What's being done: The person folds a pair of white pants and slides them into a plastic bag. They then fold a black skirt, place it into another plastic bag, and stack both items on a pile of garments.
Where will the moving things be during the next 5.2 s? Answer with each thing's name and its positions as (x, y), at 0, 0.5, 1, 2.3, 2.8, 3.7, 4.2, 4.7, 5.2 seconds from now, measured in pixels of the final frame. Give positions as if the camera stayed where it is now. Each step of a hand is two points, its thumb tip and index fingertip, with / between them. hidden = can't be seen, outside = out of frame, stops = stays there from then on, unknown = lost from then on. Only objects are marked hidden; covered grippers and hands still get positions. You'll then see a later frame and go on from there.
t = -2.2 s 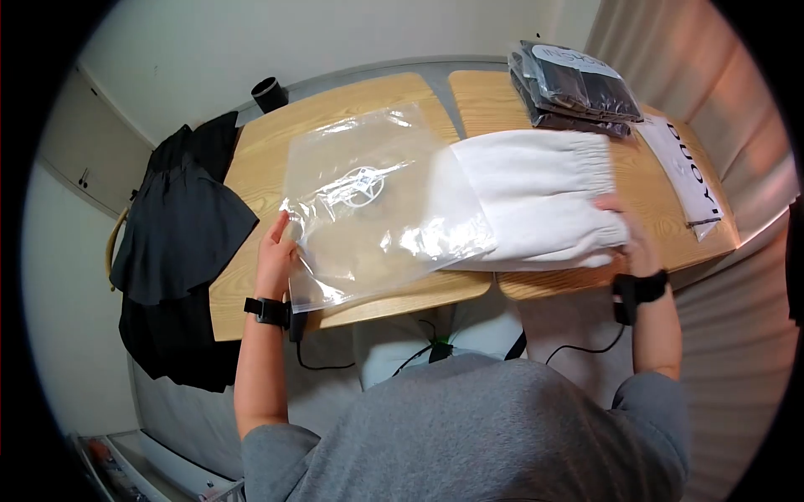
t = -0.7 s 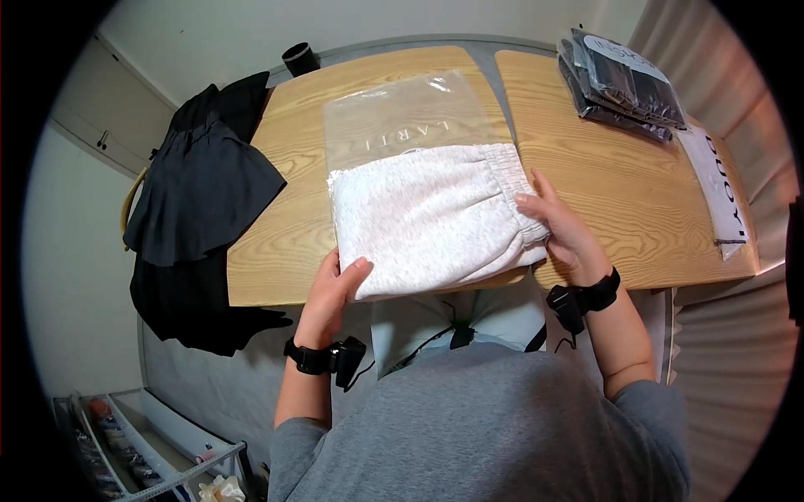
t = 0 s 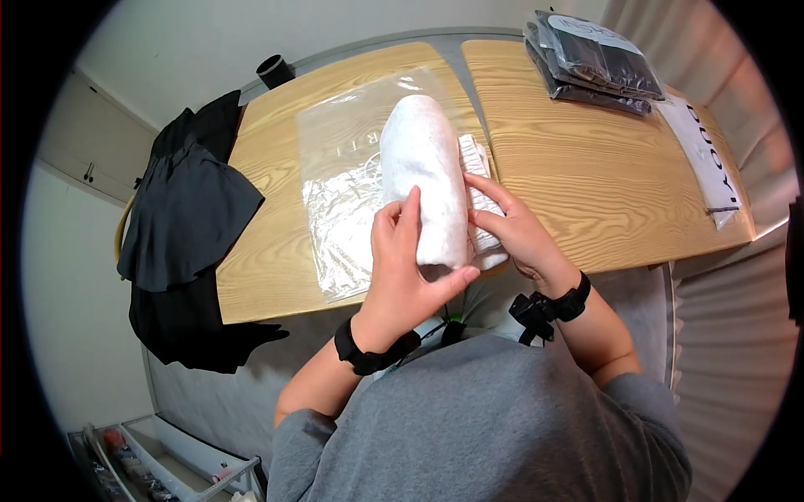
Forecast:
white sweatpants: (430, 186) (440, 176) (442, 186) (594, 193) (481, 259) (464, 221) (451, 184) (429, 153) (400, 155)
clear plastic bag with white logo: (354, 182) (354, 182) (354, 182) (395, 186) (381, 163) (364, 144) (415, 88) (407, 116) (385, 134)
left hand: (466, 265)/(414, 186) (465, 261)/(454, 210) (470, 267)/(480, 235) (353, 283)/(358, 277) (361, 244)/(382, 184) (437, 223)/(477, 164) (421, 176)/(497, 124) (432, 246)/(521, 208) (376, 271)/(424, 235)
right hand: (469, 213)/(460, 172) (478, 200)/(469, 189) (475, 200)/(468, 186) (642, 228)/(618, 203) (527, 301)/(528, 248) (474, 200)/(466, 181) (474, 199)/(475, 161) (472, 183)/(466, 154) (410, 167)/(433, 127)

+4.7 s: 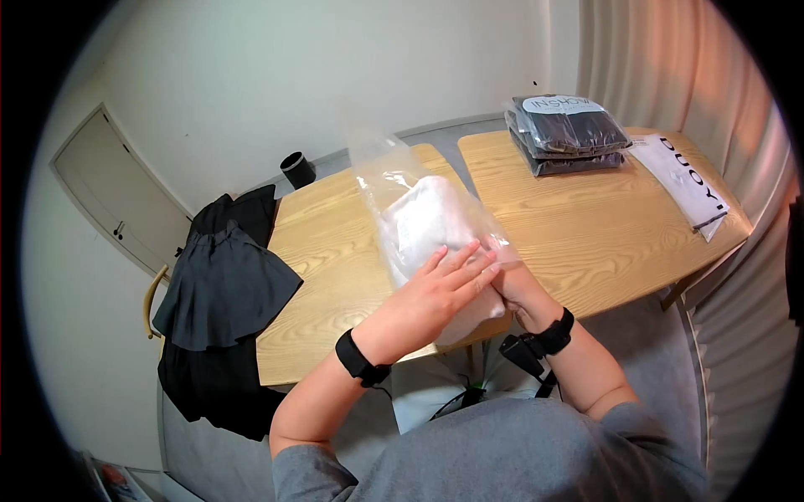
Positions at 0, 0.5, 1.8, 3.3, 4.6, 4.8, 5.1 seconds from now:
white sweatpants: (435, 236) (415, 240) (416, 275) (393, 254) (370, 193) (413, 302) (415, 305)
clear plastic bag with white logo: (417, 211) (402, 226) (413, 258) (387, 248) (346, 152) (376, 227) (381, 232)
left hand: (441, 299)/(497, 262) (402, 325)/(435, 293) (361, 339)/(344, 317) (338, 308)/(336, 282) (138, 143)/(153, 115) (157, 147)/(178, 123) (189, 128)/(207, 108)
right hand: (467, 254)/(462, 234) (423, 248)/(437, 217) (400, 336)/(367, 298) (465, 245)/(458, 228) outside/(508, 1) outside/(504, 12) (492, 10)/(479, 20)

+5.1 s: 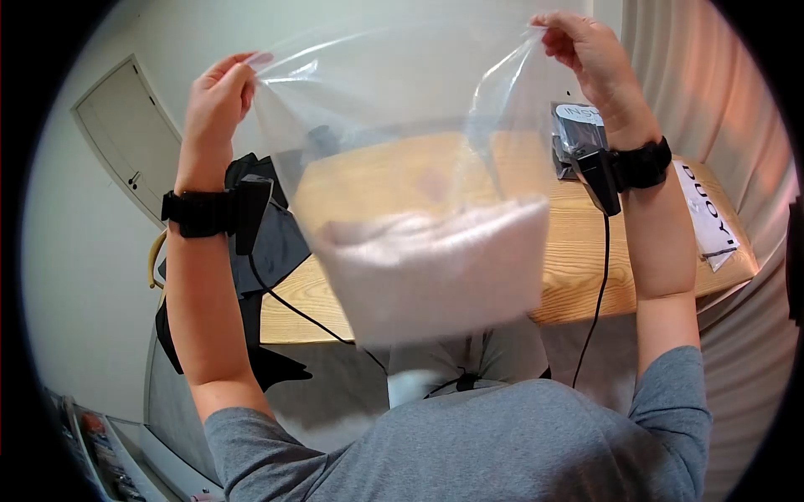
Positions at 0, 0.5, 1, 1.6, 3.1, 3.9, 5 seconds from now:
white sweatpants: (437, 274) (429, 212) (429, 217) (432, 224) (443, 268) stops
clear plastic bag with white logo: (421, 195) (441, 259) (443, 266) (437, 248) (446, 269) stops
left hand: (250, 66)/(269, 52) (366, 357)/(367, 324) (363, 287)/(387, 259) (373, 285)/(386, 287) (361, 293)/(357, 278) (431, 296)/(428, 262) (433, 299)/(426, 255)
right hand: (549, 16)/(536, 23) (547, 314)/(543, 305) (529, 252)/(497, 224) (517, 265)/(503, 257) (439, 287)/(431, 261) (459, 269)/(456, 247) (426, 285)/(428, 262)

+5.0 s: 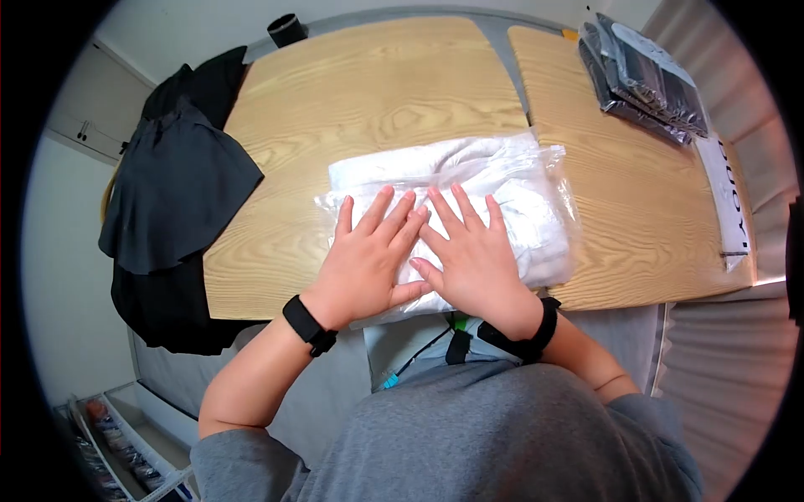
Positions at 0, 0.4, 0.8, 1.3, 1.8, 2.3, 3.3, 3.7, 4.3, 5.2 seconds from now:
white sweatpants: (446, 216) (446, 216) (446, 216) (441, 218) (449, 218) (446, 171) (434, 217) (430, 226) (430, 226) (435, 231)
clear plastic bag with white logo: (450, 218) (450, 218) (450, 218) (445, 219) (450, 219) (447, 171) (435, 217) (430, 226) (430, 226) (435, 231)
left hand: (428, 280)/(419, 208) (427, 281)/(420, 206) (410, 284)/(415, 229) (394, 299)/(396, 251) (372, 311)/(375, 263) (307, 184)/(300, 173) (337, 254)/(323, 248) (382, 300)/(359, 237) (422, 300)/(428, 241) (350, 274)/(329, 243)
right hand: (419, 258)/(422, 218) (420, 255)/(424, 216) (479, 260)/(483, 223) (525, 252)/(522, 223) (566, 240)/(562, 221) (580, 187)/(621, 128) (539, 225)/(536, 212) (488, 278)/(488, 239) (451, 264)/(444, 222) (524, 298)/(540, 231)

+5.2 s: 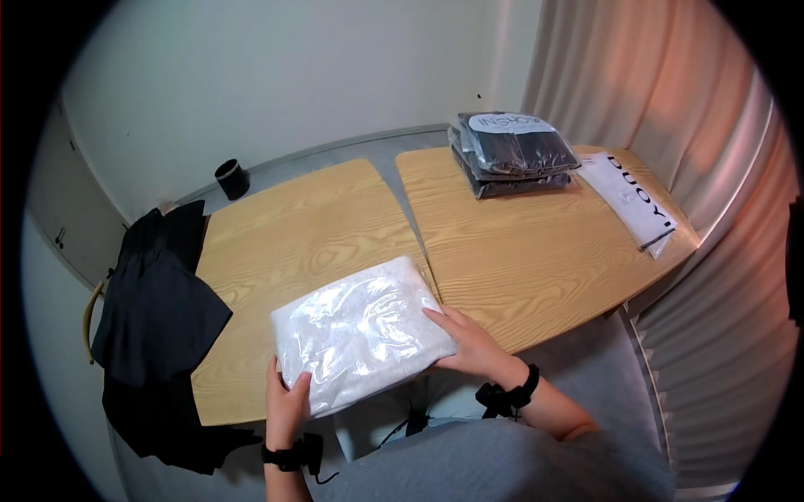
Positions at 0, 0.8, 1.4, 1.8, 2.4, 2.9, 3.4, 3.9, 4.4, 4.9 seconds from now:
white sweatpants: (362, 334) (368, 310) (408, 302) (512, 199) (519, 124) stops
clear plastic bag with white logo: (362, 334) (368, 310) (408, 302) (512, 199) (522, 126) stops
black pleated skirt: (157, 316) (157, 316) (157, 316) (157, 316) (157, 316) (157, 316) (157, 316) (154, 322) (150, 321) (382, 292)
left hand: (304, 371)/(287, 354) (315, 350)/(324, 338) (317, 356)/(338, 363) (333, 361)/(334, 365) (337, 366)/(332, 373) (330, 361)/(330, 368) (237, 348)/(231, 338) (230, 303)/(212, 306) (218, 262)/(215, 266) (469, 255)/(464, 232)
right hand: (435, 361)/(427, 308) (415, 321)/(402, 319) (440, 284)/(435, 278) (561, 171)/(549, 170) (541, 125)/(538, 129) (484, 166)/(486, 171) (401, 308)/(416, 307) (492, 312)/(506, 318) (487, 319)/(502, 323) (540, 296)/(521, 280)

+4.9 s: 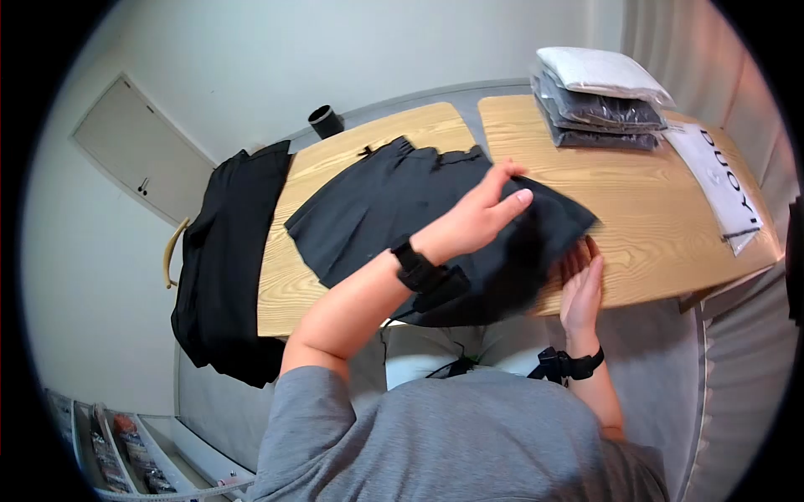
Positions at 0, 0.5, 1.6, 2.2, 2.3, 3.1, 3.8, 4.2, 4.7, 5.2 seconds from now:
black pleated skirt: (433, 220) (465, 231) (449, 279) (448, 279) (440, 264) (434, 395) (456, 240) (461, 244) (452, 244) (449, 251)
left hand: (517, 190)/(518, 167) (326, 199)/(303, 193) (295, 240)/(291, 227) (376, 193)/(374, 187) (342, 196)/(345, 186) (280, 358)/(283, 342) (317, 264)/(306, 248) (323, 258)/(315, 256) (297, 263)/(310, 266) (300, 261)/(303, 264)
right hand: (600, 254)/(586, 235) (593, 252)/(588, 242) (616, 177)/(614, 167) (492, 200)/(490, 198) (514, 199)/(511, 186) (597, 293)/(605, 266) (602, 233)/(613, 206) (614, 213)/(618, 216) (624, 232)/(617, 228) (628, 230)/(618, 226)

